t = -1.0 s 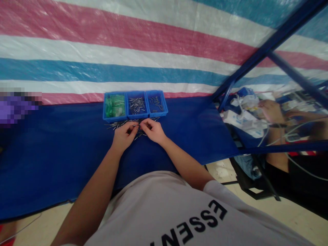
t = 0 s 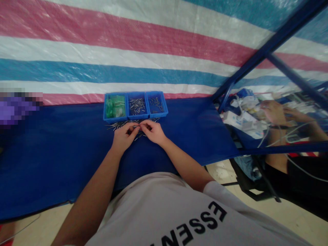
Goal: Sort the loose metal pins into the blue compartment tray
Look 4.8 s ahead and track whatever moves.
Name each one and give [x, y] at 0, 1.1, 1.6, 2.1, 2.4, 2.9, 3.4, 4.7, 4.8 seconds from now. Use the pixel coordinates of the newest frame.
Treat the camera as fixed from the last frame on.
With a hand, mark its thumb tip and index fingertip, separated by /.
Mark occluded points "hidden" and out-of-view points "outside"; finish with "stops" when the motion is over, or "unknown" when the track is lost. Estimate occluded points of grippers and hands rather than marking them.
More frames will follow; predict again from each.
thin metal pin: [139, 125] [140, 123] [145, 120] [147, 117] hidden hidden hidden hidden hidden
right hand: [141, 126]/[139, 125] [141, 122]/[141, 122] [146, 117]/[146, 120] [148, 115]/[147, 118] [144, 121]/[143, 113] [140, 131]/[137, 127] [137, 133]/[137, 129] [139, 127]/[141, 124] [138, 127]/[141, 125]

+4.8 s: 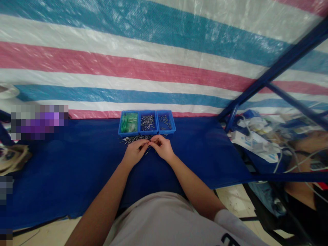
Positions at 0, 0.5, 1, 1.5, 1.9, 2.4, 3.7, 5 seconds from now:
left hand: [148, 144]/[149, 142] [144, 141]/[145, 142] [144, 141]/[145, 142] [145, 141]/[146, 140] [146, 141]/[146, 139] [146, 141]/[146, 140] [141, 139]/[143, 142] [147, 143]/[147, 141]
right hand: [149, 143]/[151, 140] [151, 140]/[149, 138] [151, 140]/[150, 138] [152, 139]/[150, 138] [153, 138]/[151, 137] [152, 139]/[150, 137] [155, 137]/[154, 127] [155, 137]/[156, 131]

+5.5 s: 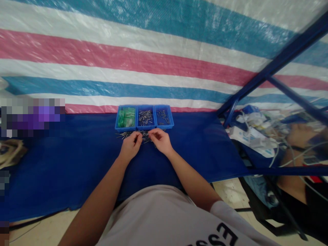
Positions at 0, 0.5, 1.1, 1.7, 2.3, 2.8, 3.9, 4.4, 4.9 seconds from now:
left hand: [141, 136]/[142, 137] [141, 136]/[142, 136] [142, 136]/[143, 136] [143, 136]/[143, 135] [143, 137]/[143, 134] [143, 136]/[142, 136] [83, 124]/[89, 125] unknown
right hand: [149, 134]/[148, 133] [150, 134]/[148, 132] [150, 134]/[148, 132] [149, 134]/[148, 132] [149, 134]/[148, 132] [149, 134]/[148, 132] [149, 135]/[146, 134] [148, 137]/[145, 135] [145, 142]/[142, 139]

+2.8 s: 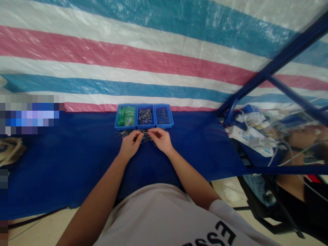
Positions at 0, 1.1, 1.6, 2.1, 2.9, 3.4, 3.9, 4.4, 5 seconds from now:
left hand: [142, 135]/[142, 135] [82, 123]/[89, 123] unknown
right hand: [148, 133]/[148, 131] [149, 134]/[146, 133] [148, 136]/[145, 134] [144, 141]/[142, 138] [146, 139]/[145, 140] [150, 134]/[148, 134] [147, 136]/[144, 132] [149, 132]/[149, 131] [148, 133]/[148, 132]

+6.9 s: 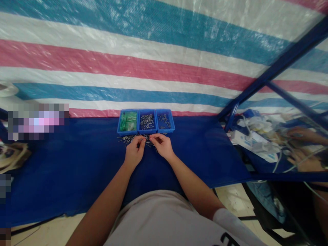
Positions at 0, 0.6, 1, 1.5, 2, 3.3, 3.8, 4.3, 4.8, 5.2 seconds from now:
left hand: [144, 140]/[144, 139] [145, 140]/[145, 139] [145, 141]/[145, 138] [145, 141]/[146, 144] [147, 142]/[148, 139] [145, 142]/[146, 140] [143, 140]/[143, 147] stops
right hand: [150, 138]/[149, 136] [150, 139]/[149, 137] [150, 139]/[149, 137] [148, 141]/[146, 140] [150, 141]/[149, 139] [150, 140]/[149, 143] [148, 142]/[147, 141] [153, 134]/[152, 127] [149, 144]/[147, 139] [149, 142]/[149, 142]

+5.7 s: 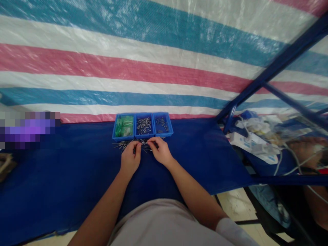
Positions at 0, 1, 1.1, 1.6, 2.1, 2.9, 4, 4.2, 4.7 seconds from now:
left hand: [140, 144]/[140, 144] [141, 146]/[141, 143] [141, 145]/[141, 143] [140, 145]/[141, 144] [141, 145]/[141, 143] [142, 145]/[141, 142] [144, 148]/[145, 144] [146, 148]/[145, 144] [142, 147]/[143, 145]
right hand: [149, 143]/[148, 142] [148, 143]/[147, 142] [148, 143]/[147, 141] [148, 143]/[147, 142] [148, 143]/[147, 141] [148, 143]/[147, 141] [147, 145]/[146, 143] [148, 144]/[147, 143] [148, 144]/[147, 149]

